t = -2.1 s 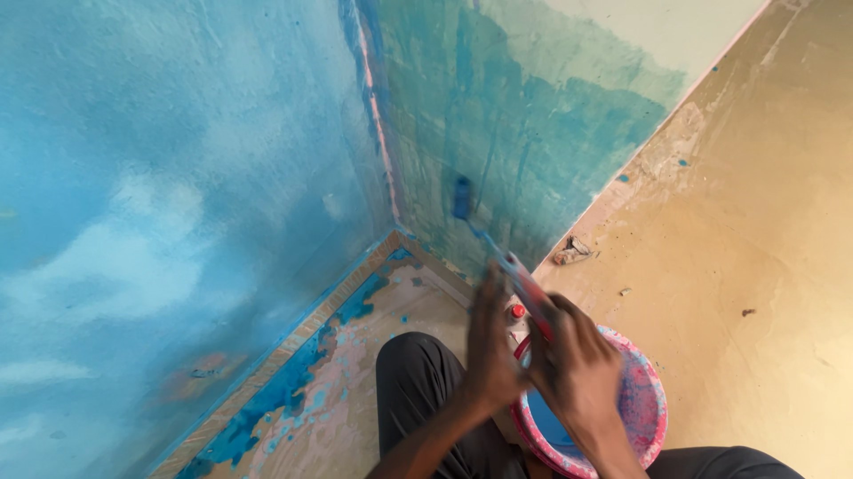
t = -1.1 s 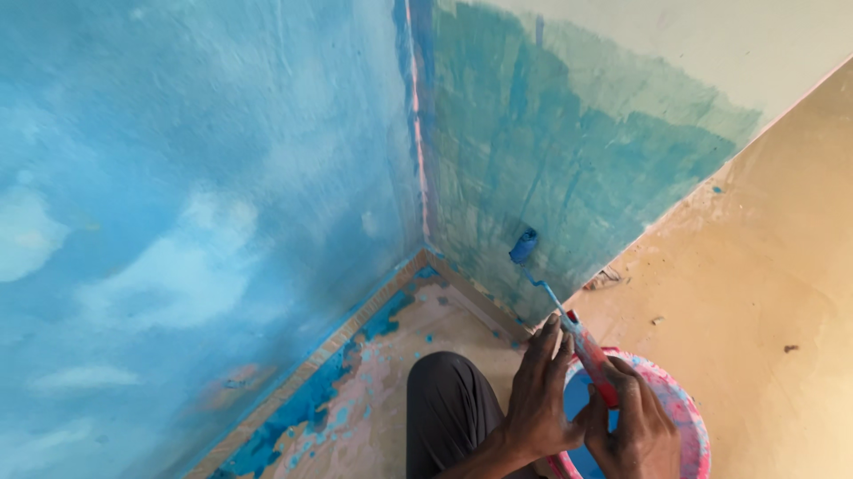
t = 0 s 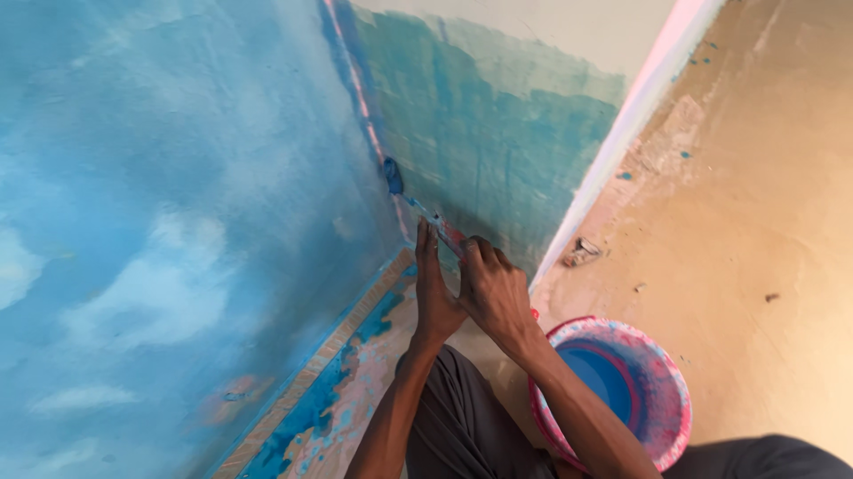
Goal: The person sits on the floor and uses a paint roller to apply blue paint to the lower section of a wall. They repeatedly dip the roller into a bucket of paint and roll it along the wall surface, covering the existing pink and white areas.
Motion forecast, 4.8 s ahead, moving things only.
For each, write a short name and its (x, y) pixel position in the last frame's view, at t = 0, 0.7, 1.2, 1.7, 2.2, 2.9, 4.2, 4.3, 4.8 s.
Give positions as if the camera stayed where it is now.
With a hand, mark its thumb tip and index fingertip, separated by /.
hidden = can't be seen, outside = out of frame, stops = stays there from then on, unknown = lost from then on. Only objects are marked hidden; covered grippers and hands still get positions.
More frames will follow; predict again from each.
small paint roller with red handle: (435, 222) (634, 391) (653, 386) (608, 394) (669, 429) (702, 453) outside stops
left hand: (471, 265)/(435, 227) (599, 457)/(589, 396) (523, 366)/(509, 347) (524, 376)/(518, 364) (512, 371)/(510, 368) (504, 369)/(503, 367) (502, 372)/(501, 367) (503, 370)/(500, 365) (505, 366)/(503, 361)
right hand: (466, 270)/(469, 246) (694, 458)/(706, 433) (706, 412)/(703, 396) (636, 395)/(636, 381) (734, 447)/(729, 449) outside outside outside outside

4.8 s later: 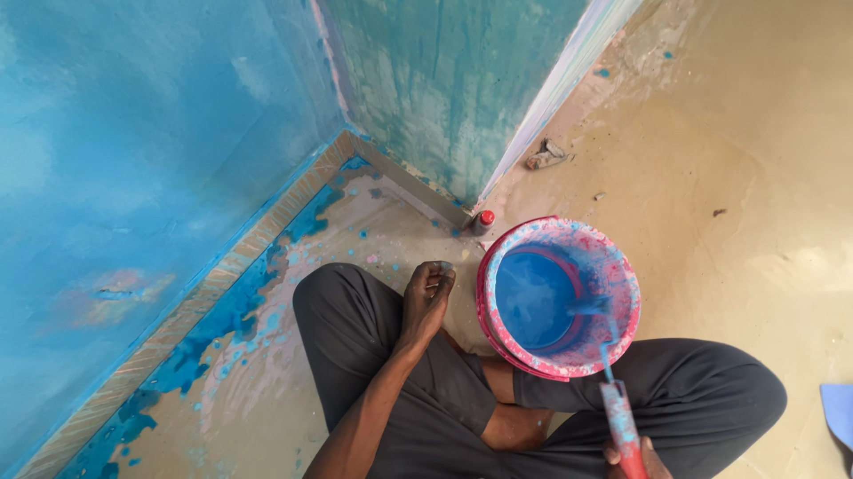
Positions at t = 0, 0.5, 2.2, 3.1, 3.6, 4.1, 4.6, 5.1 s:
small paint roller with red handle: (609, 379) (614, 380) hidden hidden (576, 243) (559, 233) (576, 213) (576, 220)
left hand: (452, 268)/(450, 264) (453, 269)/(451, 266) (501, 312)/(494, 301) (449, 229)/(451, 228) (517, 280)/(495, 240) (551, 287)/(524, 225) (587, 260)/(559, 209) (579, 261)/(562, 217)

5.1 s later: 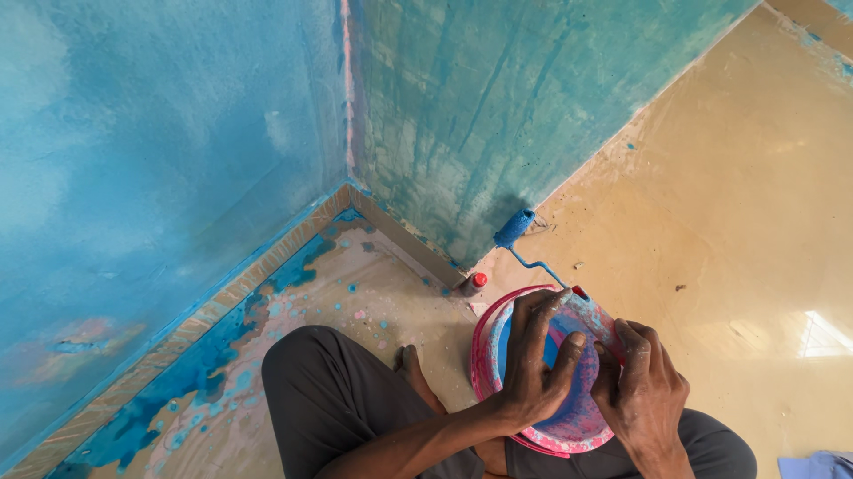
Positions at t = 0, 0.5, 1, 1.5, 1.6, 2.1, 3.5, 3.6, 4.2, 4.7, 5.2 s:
small paint roller with red handle: (573, 295) (533, 263) (572, 301) (573, 284) (584, 293) (572, 281) (501, 241) (523, 263) (460, 203) (409, 162) (396, 153)
left hand: (580, 337)/(563, 292) (542, 301)/(522, 260) (573, 334)/(560, 295) (580, 326)/(564, 275) (597, 342)/(576, 283) (585, 330)/(562, 274) (520, 276)/(495, 240) (538, 297)/(510, 257) (457, 224)/(446, 200) (424, 207)/(402, 167) (408, 202)/(393, 163)
right hand: (609, 359)/(624, 325) (570, 323)/(578, 291) (600, 358)/(616, 330) (601, 344)/(619, 316) (612, 351)/(632, 325) (603, 344)/(617, 311) (528, 313)/(539, 280) (544, 326)/(559, 295) (479, 262)/(493, 240) (438, 220)/(449, 197) (423, 208)/(435, 187)

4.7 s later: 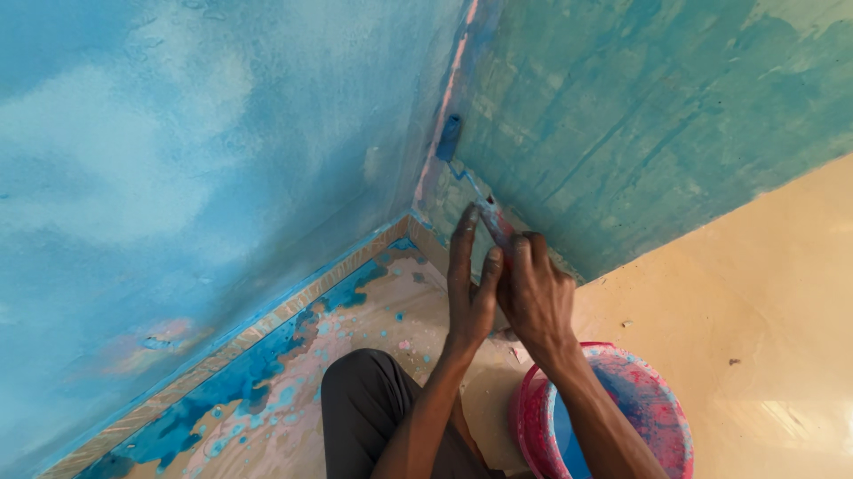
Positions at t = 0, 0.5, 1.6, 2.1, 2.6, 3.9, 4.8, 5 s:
small paint roller with red handle: (485, 206) (474, 196) (586, 328) (618, 362) (583, 330) (595, 351) (618, 381) (626, 369)
left hand: (498, 253)/(478, 211) (483, 246)/(469, 205) (571, 329)/(556, 290) (620, 389)/(607, 360) (579, 351)/(577, 329) (626, 397)/(592, 351) (623, 410)/(613, 378) (622, 411)/(612, 374)
right hand: (504, 265)/(518, 245) (491, 252)/(506, 233) (600, 384)/(627, 371) (634, 428)/(660, 419) (604, 390)/(626, 377) (614, 414)/(628, 388) (628, 439)/(658, 425) (638, 439)/(668, 429)

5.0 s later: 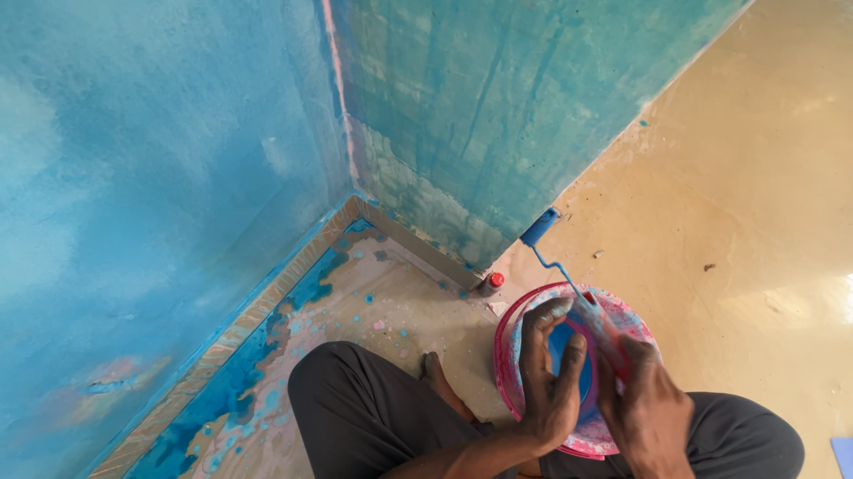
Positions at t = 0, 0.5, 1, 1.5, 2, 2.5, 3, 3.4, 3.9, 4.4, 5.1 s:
small paint roller with red handle: (584, 299) (562, 304) (486, 249) (520, 278) (429, 227) (416, 212) (420, 218) (413, 210) (413, 208) (413, 212) (433, 233)
left hand: (581, 341)/(568, 308) (567, 330)/(551, 302) (498, 268)/(481, 243) (528, 292)/(497, 271) (433, 255)/(416, 237) (424, 249)/(412, 220) (432, 256)/(423, 228) (415, 252)/(422, 227) (419, 254)/(420, 225) (422, 254)/(404, 219) (450, 274)/(441, 245)
right hand: (609, 362)/(633, 347) (596, 361)/(621, 340) (526, 310)/(527, 270) (555, 341)/(561, 298) (459, 290)/(469, 253) (451, 268)/(458, 236) (447, 272)/(449, 243) (441, 262)/(441, 232) (442, 258)/(443, 229) (443, 269)/(446, 239) (462, 294)/(469, 261)

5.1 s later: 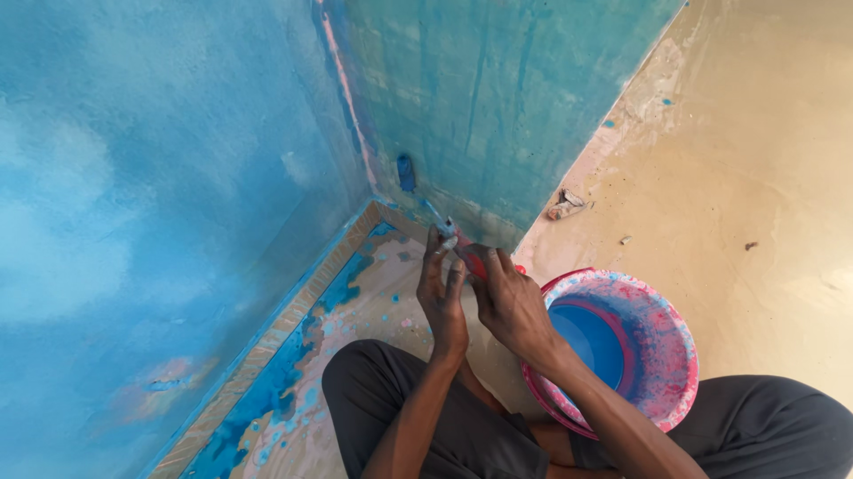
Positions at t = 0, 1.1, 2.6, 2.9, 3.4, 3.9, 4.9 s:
small paint roller with red handle: (448, 229) (562, 301) (494, 271) (488, 277) (483, 275) (483, 276) (500, 286)
pink bucket of blue paint: (612, 354) (612, 354) (612, 354) (612, 354) (612, 354) (616, 352) (652, 337)
left hand: (467, 267)/(457, 240) (593, 367)/(564, 314) (499, 292)/(482, 271) (496, 292)/(478, 275) (495, 289)/(474, 269) (496, 290)/(475, 270) (512, 303)/(490, 281)
right hand: (482, 286)/(485, 253) (603, 369)/(597, 330) (520, 335)/(519, 304) (514, 352)/(516, 312) (503, 444)/(493, 402) (505, 393)/(524, 347) (525, 339)/(528, 292)

